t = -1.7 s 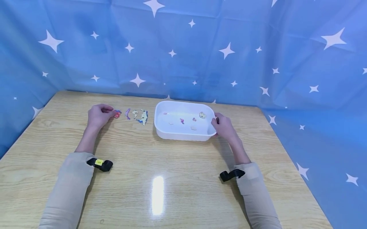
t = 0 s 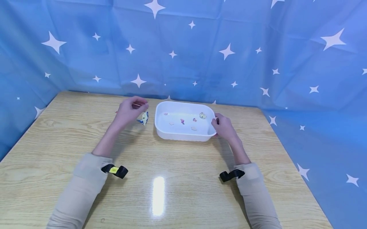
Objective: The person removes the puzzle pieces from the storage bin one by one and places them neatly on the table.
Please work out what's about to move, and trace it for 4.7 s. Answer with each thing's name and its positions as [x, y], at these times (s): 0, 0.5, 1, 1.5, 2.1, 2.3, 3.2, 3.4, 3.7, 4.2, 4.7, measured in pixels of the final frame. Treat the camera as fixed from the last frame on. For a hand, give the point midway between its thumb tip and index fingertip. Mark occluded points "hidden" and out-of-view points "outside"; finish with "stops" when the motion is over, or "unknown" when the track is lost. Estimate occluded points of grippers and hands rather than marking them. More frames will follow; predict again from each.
cream animal-shaped puzzle piece: [202, 116] [202, 116] [202, 116] [202, 116] [202, 116] [202, 116] [201, 121] [202, 124] [202, 127] [204, 122] [203, 120]
left hand: [152, 104] [168, 108] [187, 114] [197, 116] [204, 117] [205, 116] [207, 122] [206, 125] [206, 127] [209, 123] [207, 120]

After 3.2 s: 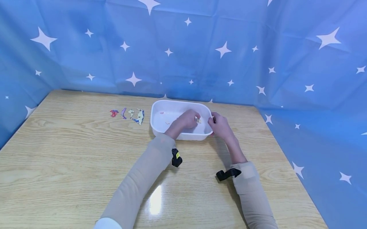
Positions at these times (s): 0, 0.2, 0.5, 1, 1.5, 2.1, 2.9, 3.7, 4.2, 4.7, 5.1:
cream animal-shaped puzzle piece: [197, 120] [198, 123] [199, 126] [201, 121] [199, 119] [193, 117] [170, 110] [140, 107] [121, 109] [107, 111] [104, 111]
left hand: [203, 121] [202, 124] [202, 126] [205, 122] [204, 119] [196, 116] [173, 108] [141, 105] [121, 107] [107, 109] [104, 110]

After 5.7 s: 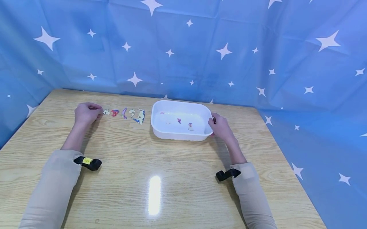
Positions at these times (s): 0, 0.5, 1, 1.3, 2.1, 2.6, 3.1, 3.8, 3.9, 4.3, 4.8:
small pale green puzzle piece: [168, 123] [168, 123] [168, 123] [168, 123] hidden hidden [170, 125] [173, 123] [174, 123] [173, 119] [167, 113]
left hand: [106, 109] [119, 104] [139, 104] [153, 106] [176, 113] [174, 119] [176, 123] [180, 120] [180, 119] [180, 115] [171, 113]

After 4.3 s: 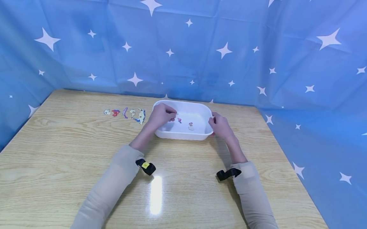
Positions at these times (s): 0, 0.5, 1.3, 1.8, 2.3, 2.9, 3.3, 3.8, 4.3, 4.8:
small pale green puzzle piece: [173, 119] [167, 112] [143, 114] [147, 137] [148, 139] [141, 133] [137, 131] [134, 130] stops
left hand: [180, 114] [171, 112] [147, 116] [142, 126] [152, 136] [147, 131] [141, 130] [139, 127] [146, 116] [160, 113]

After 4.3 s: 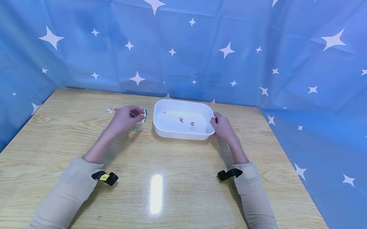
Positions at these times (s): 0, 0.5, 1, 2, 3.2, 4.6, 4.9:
small light pink puzzle piece: [165, 112] [165, 112] hidden hidden [175, 119] [181, 119] [182, 117]
left hand: [148, 116] [162, 113] [178, 114] [178, 113] [182, 121] [187, 117] [187, 116]

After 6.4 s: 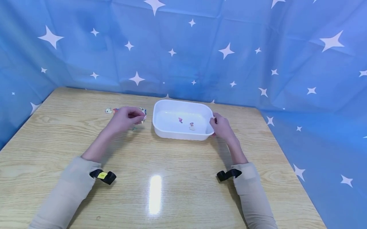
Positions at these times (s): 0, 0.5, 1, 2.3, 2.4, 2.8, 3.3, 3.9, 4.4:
small light pink puzzle piece: [144, 118] [131, 124] [128, 127] hidden hidden hidden [127, 128] stops
left hand: [147, 117] [134, 124] [131, 126] [152, 113] [155, 114] [170, 114] [184, 114] [188, 117] [185, 121]

